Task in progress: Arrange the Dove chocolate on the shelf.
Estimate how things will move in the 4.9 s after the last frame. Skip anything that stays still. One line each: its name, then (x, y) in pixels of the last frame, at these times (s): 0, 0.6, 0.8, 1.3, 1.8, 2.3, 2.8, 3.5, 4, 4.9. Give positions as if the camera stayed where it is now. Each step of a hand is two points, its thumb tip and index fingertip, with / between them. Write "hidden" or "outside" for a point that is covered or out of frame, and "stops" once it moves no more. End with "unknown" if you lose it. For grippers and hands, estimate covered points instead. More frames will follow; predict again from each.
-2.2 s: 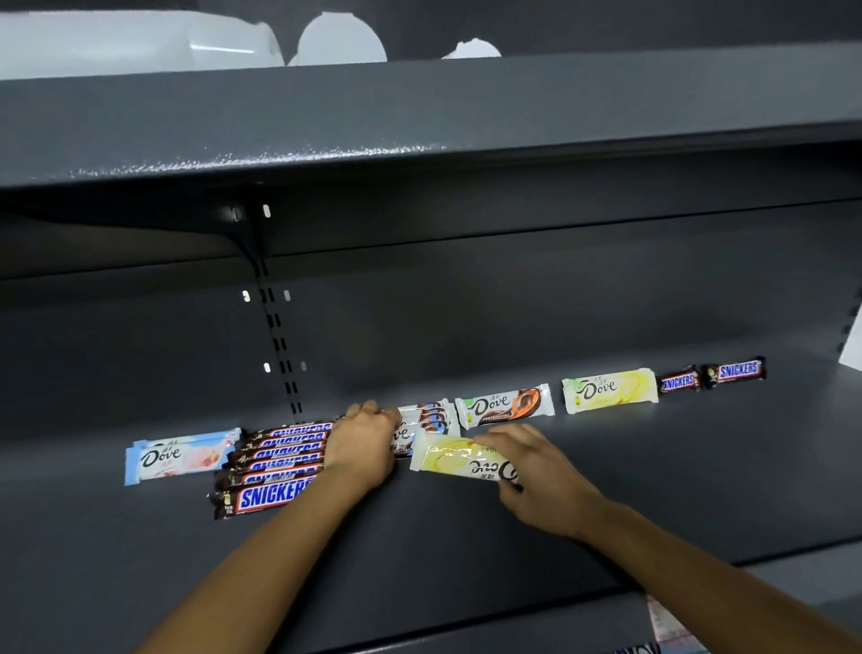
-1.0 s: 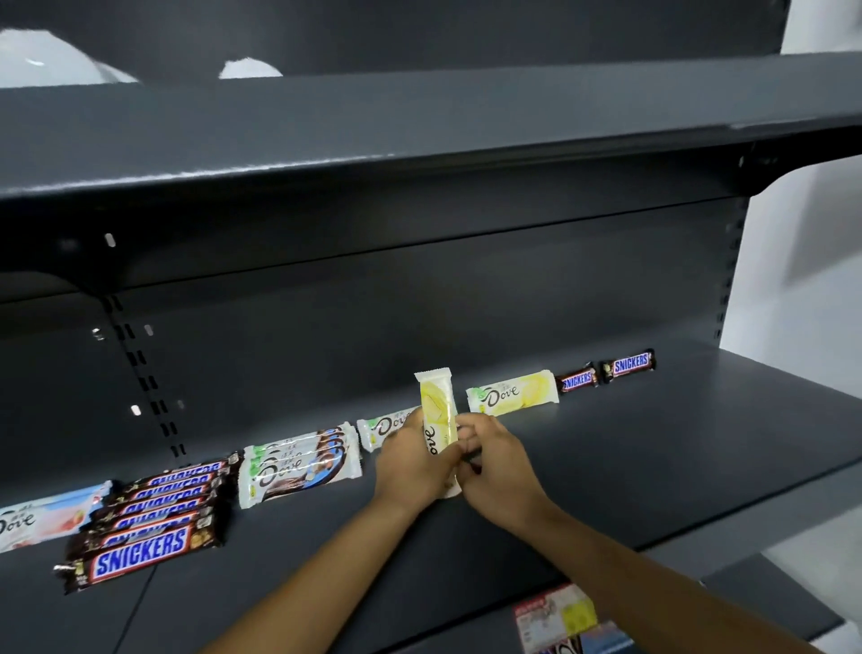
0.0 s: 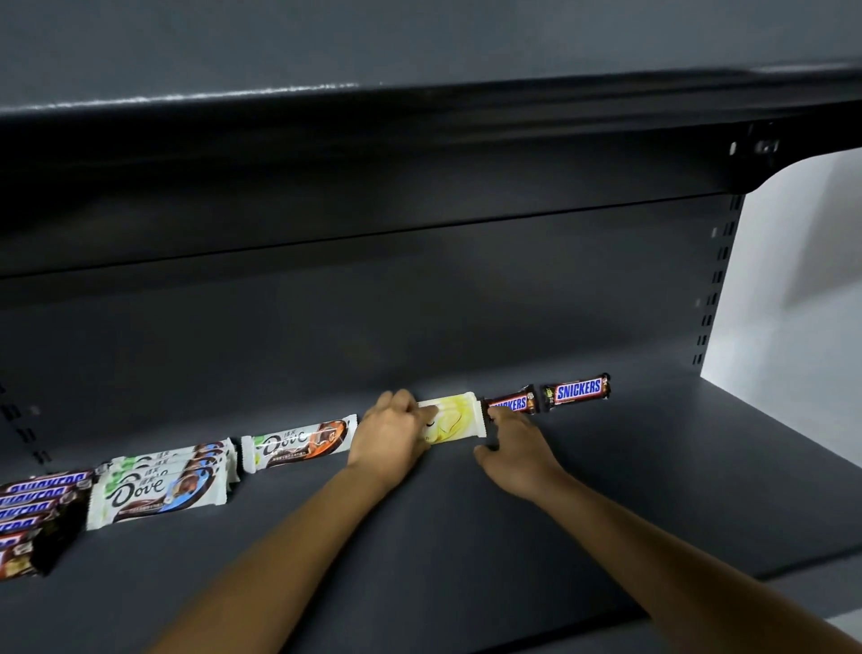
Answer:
left hand: (428, 433)/(438, 398) (429, 430)/(433, 398) (424, 439)/(419, 394) (382, 515)/(376, 459) outside outside outside outside outside outside
right hand: (477, 440)/(489, 400) (472, 436)/(480, 401) (472, 440)/(480, 402) (400, 512)/(404, 460) outside outside outside/(565, 649) outside outside outside

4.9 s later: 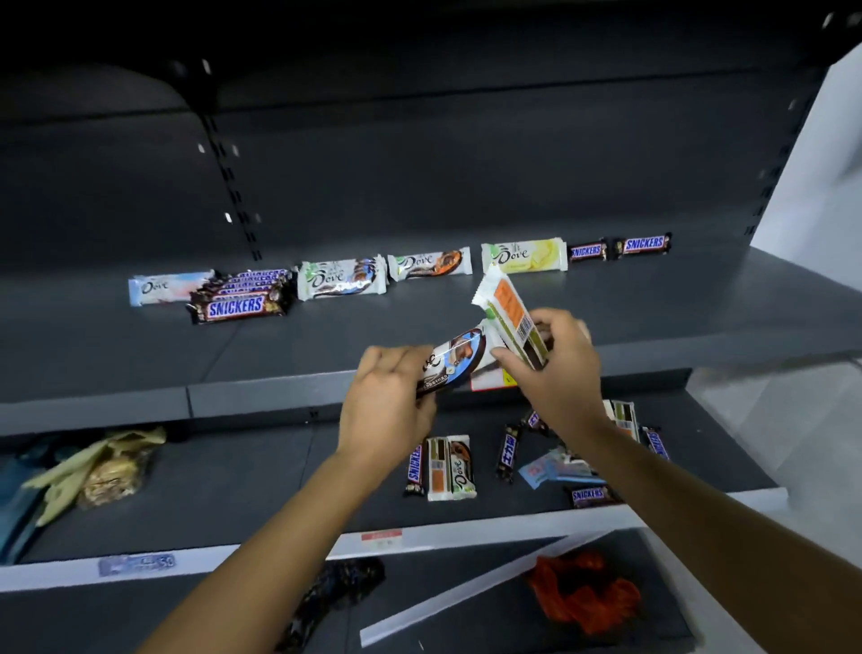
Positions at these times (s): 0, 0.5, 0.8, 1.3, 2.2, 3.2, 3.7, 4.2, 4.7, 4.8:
white and blue Dove bar: (447, 363) (398, 295) (363, 305) (350, 297) (349, 285) (340, 287) stops
white and orange Dove bar: (512, 318) (462, 244) (446, 251) (431, 263) (397, 265) (427, 287) (441, 265) (433, 269) stops
left hand: (422, 400)/(427, 351) (370, 321)/(370, 280) (336, 320)/(347, 279) (319, 298)/(339, 277) (340, 284)/(339, 241) (405, 318)/(409, 287) (426, 264)/(432, 251) (421, 267)/(424, 252) (441, 269)/(434, 248) (456, 276)/(447, 257)
right hand: (496, 348)/(521, 322) (450, 272)/(469, 248) (436, 274)/(454, 253) (419, 282)/(436, 263) (389, 272)/(383, 273) (433, 293)/(425, 268) (489, 294)/(491, 266) (478, 293)/(475, 269) (491, 298)/(486, 278) (492, 298)/(489, 281)

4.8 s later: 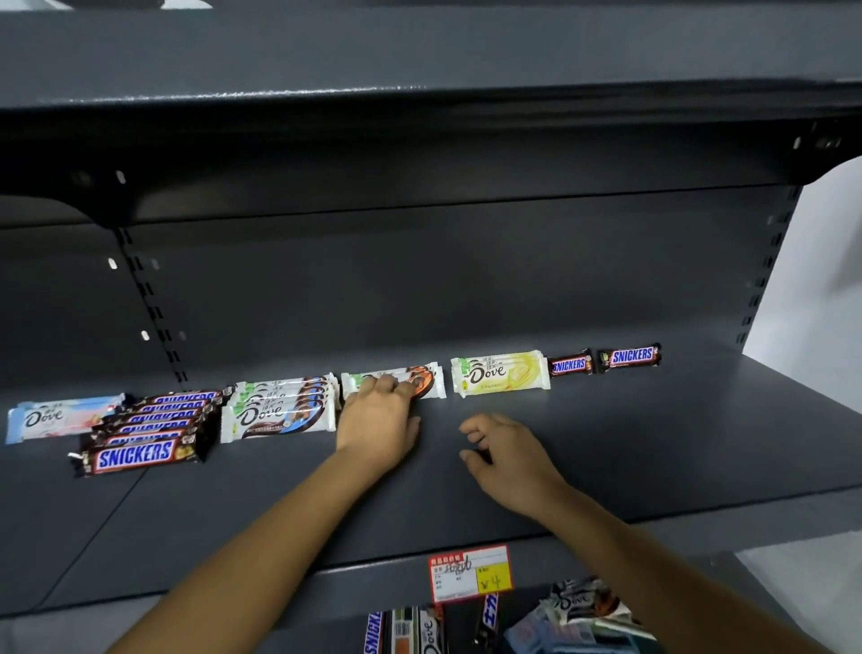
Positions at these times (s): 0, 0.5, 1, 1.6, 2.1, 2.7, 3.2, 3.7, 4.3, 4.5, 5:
white and orange Dove bar: hidden hidden hidden (615, 606) (610, 603) (604, 611) (568, 637) (545, 650) (508, 566) (465, 493) (405, 429)
yellow Dove bar: hidden hidden hidden (642, 627) (628, 627) (634, 640) outside outside (556, 581) (518, 512) (480, 466)
left hand: (418, 411)/(409, 383) (429, 515)/(430, 480) outside outside/(587, 633) (604, 623)/(580, 595) (597, 633)/(579, 600) outside/(542, 614) outside/(517, 623) (497, 611)/(476, 530) (451, 529)/(432, 457) (391, 464)/(380, 420)
right hand: (462, 446)/(458, 420) (437, 502)/(433, 479) outside outside (644, 646)/(642, 620) (653, 653)/(648, 625) outside/(627, 644) outside/(590, 639) (557, 622)/(557, 545) (534, 551)/(529, 485) (503, 494)/(496, 444)

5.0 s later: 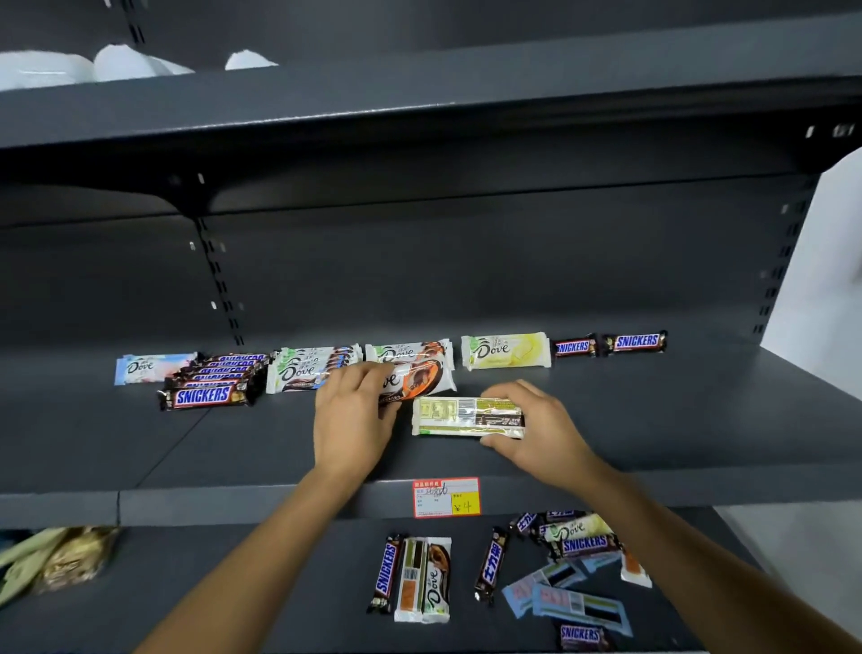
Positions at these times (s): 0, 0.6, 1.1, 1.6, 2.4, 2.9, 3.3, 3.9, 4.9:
white and orange Dove bar: (405, 380) (418, 367) (416, 363) (409, 361) stops
yellow Dove bar: (467, 417) (473, 417) (471, 398) (460, 409) (483, 373) (488, 342) (493, 337) (509, 351) (511, 353)
left hand: (393, 408)/(386, 372) (413, 379)/(408, 348) (412, 373)/(409, 348) (395, 367)/(405, 344) (446, 343)/(449, 324) (466, 344)/(468, 334) (473, 336)/(472, 318) (483, 358)/(485, 338) (496, 382)/(491, 345)
right hand: (481, 437)/(479, 396) (486, 435)/(486, 398) (483, 415)/(481, 381) (470, 423)/(468, 389) (488, 390)/(491, 356) (501, 323)/(497, 338) (518, 347)/(513, 294) (535, 362)/(533, 333) (545, 350)/(544, 327)

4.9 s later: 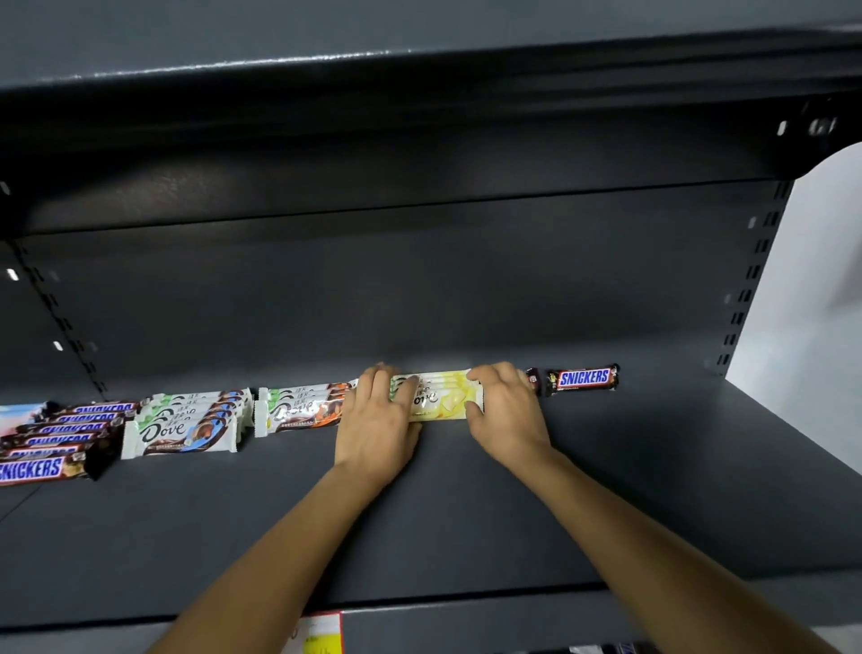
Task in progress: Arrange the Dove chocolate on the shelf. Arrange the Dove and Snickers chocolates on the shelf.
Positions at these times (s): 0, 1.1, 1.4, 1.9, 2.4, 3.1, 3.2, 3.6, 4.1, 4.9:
left hand: (411, 439)/(406, 392) outside outside outside outside outside outside outside outside outside/(235, 652)
right hand: (469, 399)/(470, 369) outside outside outside outside outside outside outside outside outside/(408, 615)

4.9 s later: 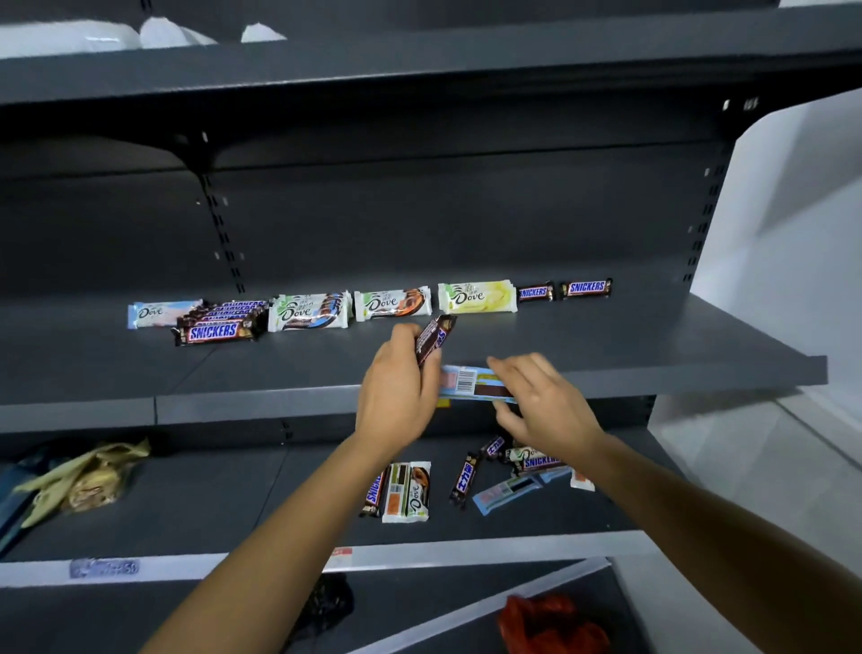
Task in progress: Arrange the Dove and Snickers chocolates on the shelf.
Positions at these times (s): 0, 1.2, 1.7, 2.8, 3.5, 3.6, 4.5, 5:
small Snickers bar: (434, 337) (468, 286) (478, 293) (586, 347) (591, 321) (589, 317) (542, 296) (542, 296)
light blue Dove bar: (475, 383) (483, 329) (500, 323) (591, 296) (591, 291) (594, 289) (607, 275) (611, 272)
left hand: (434, 349)/(426, 341) (460, 291)/(463, 282) (468, 297)/(487, 262) (582, 314)/(583, 299) (594, 334)/(594, 312) (593, 328)/(591, 306) (538, 299)/(545, 284) (536, 298)/(541, 287)
right hand: (499, 397)/(493, 360) (501, 341)/(492, 308) (514, 338)/(506, 306) (621, 312)/(615, 283) (619, 309)/(616, 282) (620, 307)/(618, 281) (629, 299)/(634, 273) (631, 296)/(638, 272)

